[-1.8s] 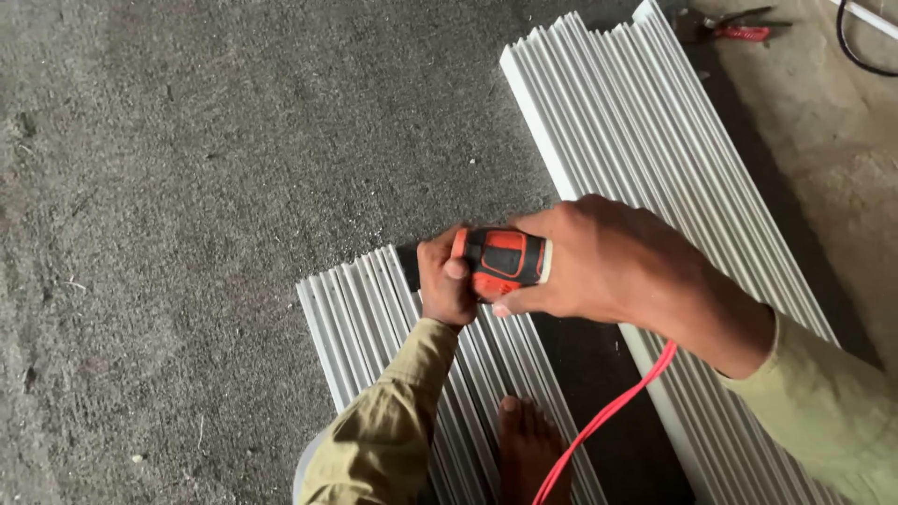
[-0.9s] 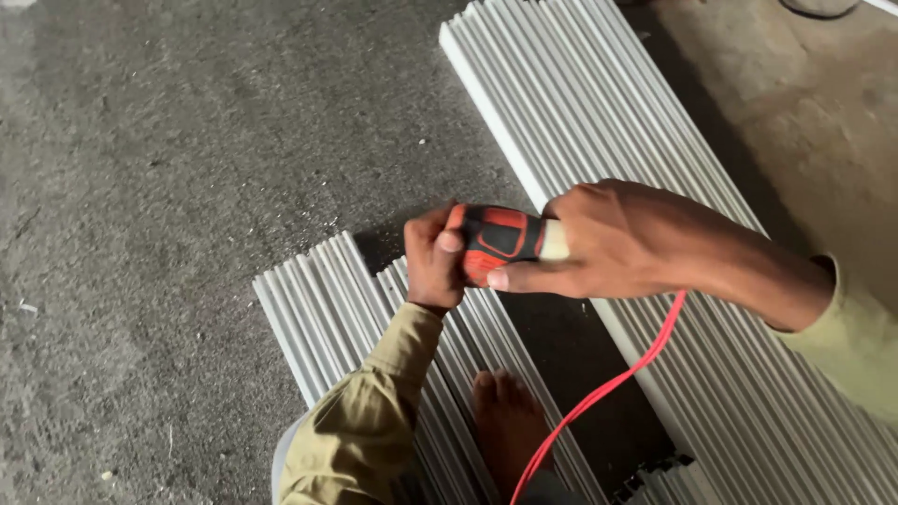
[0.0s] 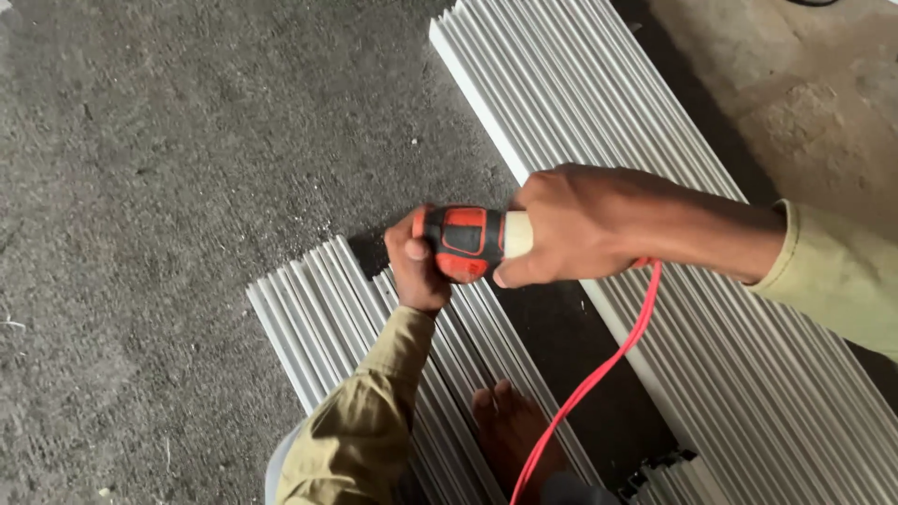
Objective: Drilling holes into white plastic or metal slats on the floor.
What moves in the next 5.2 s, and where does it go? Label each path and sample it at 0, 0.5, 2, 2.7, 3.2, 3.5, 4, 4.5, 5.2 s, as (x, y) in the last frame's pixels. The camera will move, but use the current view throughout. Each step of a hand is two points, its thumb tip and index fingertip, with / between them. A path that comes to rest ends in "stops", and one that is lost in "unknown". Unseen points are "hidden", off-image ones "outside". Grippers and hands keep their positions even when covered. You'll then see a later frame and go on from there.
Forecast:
red and black corded drill: (466, 240) (475, 246) (470, 241) (457, 245) (450, 244) (432, 250) (455, 241) (476, 240) (470, 246)
left hand: (416, 256)/(453, 233) (443, 240)/(470, 225) (427, 223)/(455, 227) (421, 229)/(452, 231) (408, 259)/(454, 230) (392, 265)/(438, 230) (403, 244)/(442, 232) (432, 236)/(465, 230) (425, 247)/(457, 238)
right hand: (517, 288)/(549, 263) (519, 292)/(557, 269) (517, 284)/(558, 273) (506, 282)/(543, 266) (515, 274)/(537, 259) (503, 271)/(525, 246) (514, 278)/(539, 263) (519, 275)/(561, 259) (522, 288)/(550, 265)

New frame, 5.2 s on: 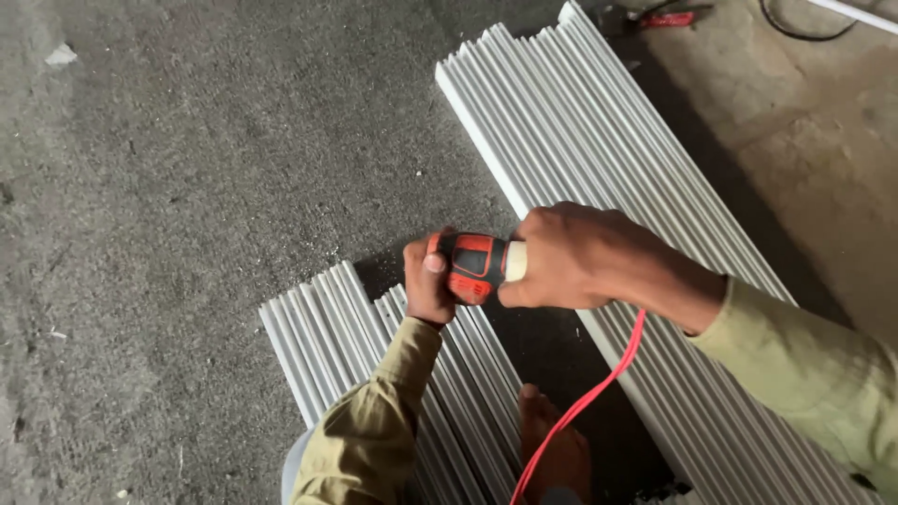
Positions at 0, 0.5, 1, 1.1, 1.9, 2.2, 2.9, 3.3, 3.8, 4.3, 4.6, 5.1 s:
red and black corded drill: (474, 264) (478, 262) (479, 265) (478, 261) (491, 254) (494, 254) (482, 258) (479, 258) (487, 261) (482, 238) (490, 238) (484, 245)
left hand: (432, 263)/(465, 257) (440, 253)/(472, 251) (440, 253)/(470, 256) (439, 256)/(468, 257) (444, 246)/(474, 249) (455, 241)/(474, 255) (437, 263)/(473, 250) (434, 266)/(474, 250) (440, 269)/(472, 256) (441, 239)/(478, 237) (447, 234)/(479, 237) (443, 239)/(473, 242)
right hand: (520, 303)/(548, 283) (522, 300)/(560, 293) (513, 299)/(556, 288) (512, 298)/(554, 285) (527, 297)/(573, 289) (526, 290)/(576, 284) (531, 287)/(559, 278) (526, 283)/(552, 270) (529, 288)/(551, 271) (523, 268)/(560, 257) (533, 272)/(571, 262) (523, 276)/(558, 268)

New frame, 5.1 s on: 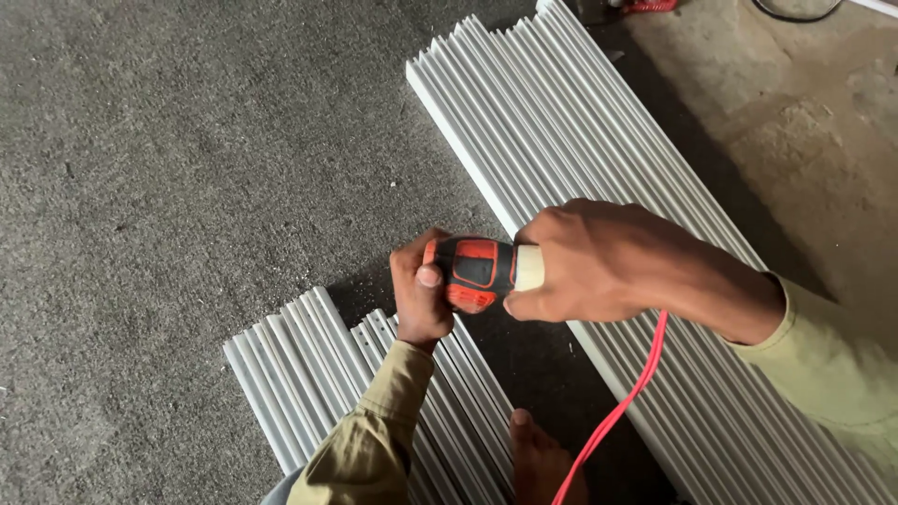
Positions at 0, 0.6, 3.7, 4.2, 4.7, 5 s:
red and black corded drill: (476, 271) (474, 277) hidden hidden (815, 493) outside
left hand: (429, 271)/(461, 259) (425, 285)/(459, 258) outside unknown

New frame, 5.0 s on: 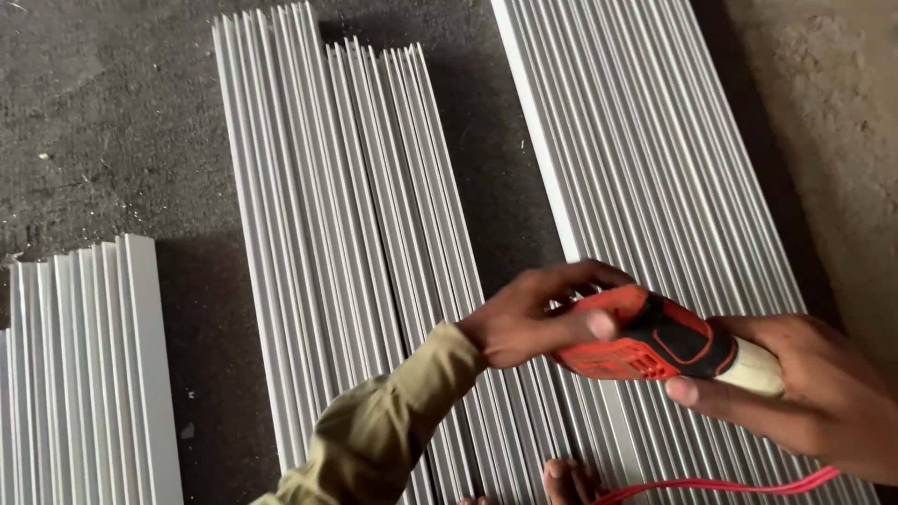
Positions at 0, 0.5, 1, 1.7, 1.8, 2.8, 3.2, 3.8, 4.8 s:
red and black corded drill: (657, 337) (595, 309) (582, 307) (551, 324) (547, 324) (587, 323) (585, 319) (580, 318) (588, 321)
left hand: (605, 308)/(610, 275) (559, 316)/(595, 298) (548, 312)/(578, 297) (526, 341)/(571, 301) (523, 343)/(574, 299) (553, 322)/(592, 306) (552, 320)/(587, 303) (552, 327)/(584, 304) (561, 302)/(577, 302)
right hand: (667, 386)/(699, 381) (616, 366)/(667, 367) (602, 362)/(669, 364) (604, 378)/(638, 354) (606, 376)/(645, 355) (604, 377)/(678, 366) (604, 374)/(670, 366) (604, 379)/(664, 366) (590, 374)/(647, 375)

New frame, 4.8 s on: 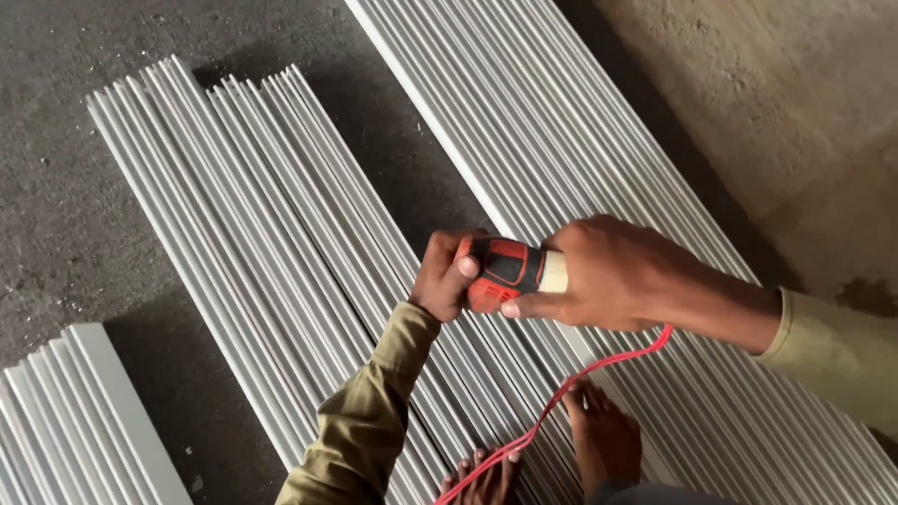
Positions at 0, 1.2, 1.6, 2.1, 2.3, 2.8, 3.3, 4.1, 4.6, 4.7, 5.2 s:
red and black corded drill: (504, 272) (500, 265) (490, 272) (508, 275) (511, 281) (471, 275) (513, 263) (511, 279) (491, 290) (492, 297) (490, 287)
left hand: (469, 262)/(498, 259) (461, 264)/(493, 252) (452, 274)/(491, 256) (467, 270)/(492, 260) (479, 274)/(495, 269) (445, 296)/(478, 265) (470, 265)/(489, 253) (478, 288)/(510, 267) (457, 320)/(480, 272) (457, 322)/(479, 271) (447, 314)/(477, 281)
right hand: (514, 318)/(565, 303) (519, 314)/(572, 294) (513, 317)/(564, 292) (514, 321)/(575, 305) (513, 324)/(575, 308) (495, 316)/(530, 288) (526, 314)/(586, 301) (534, 325)/(592, 300) (534, 340)/(572, 290) (535, 340)/(569, 291) (505, 349)/(545, 308)

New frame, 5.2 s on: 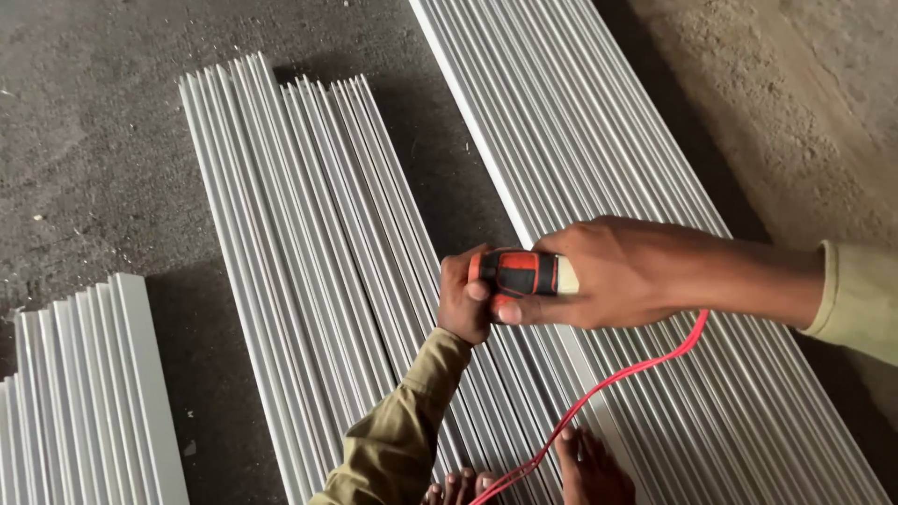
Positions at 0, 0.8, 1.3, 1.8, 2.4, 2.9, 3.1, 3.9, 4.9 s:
red and black corded drill: (519, 278) (529, 264) (532, 250) (532, 252) (519, 252) (553, 250) (551, 253) (556, 252) (521, 277)
left hand: (473, 292)/(508, 278) (482, 271)/(514, 254) (489, 253)/(521, 245) (492, 262)/(523, 248) (488, 266)/(513, 240) (508, 252)/(528, 251) (507, 254)/(531, 250) (516, 234)/(532, 251) (511, 283)/(517, 266)
right hand: (523, 333)/(570, 306) (537, 318)/(569, 282) (530, 293)/(584, 277) (531, 296)/(572, 267) (530, 287)/(525, 239) (554, 297)/(616, 288) (552, 295)/(601, 284) (539, 289)/(585, 293) (539, 324)/(558, 272)

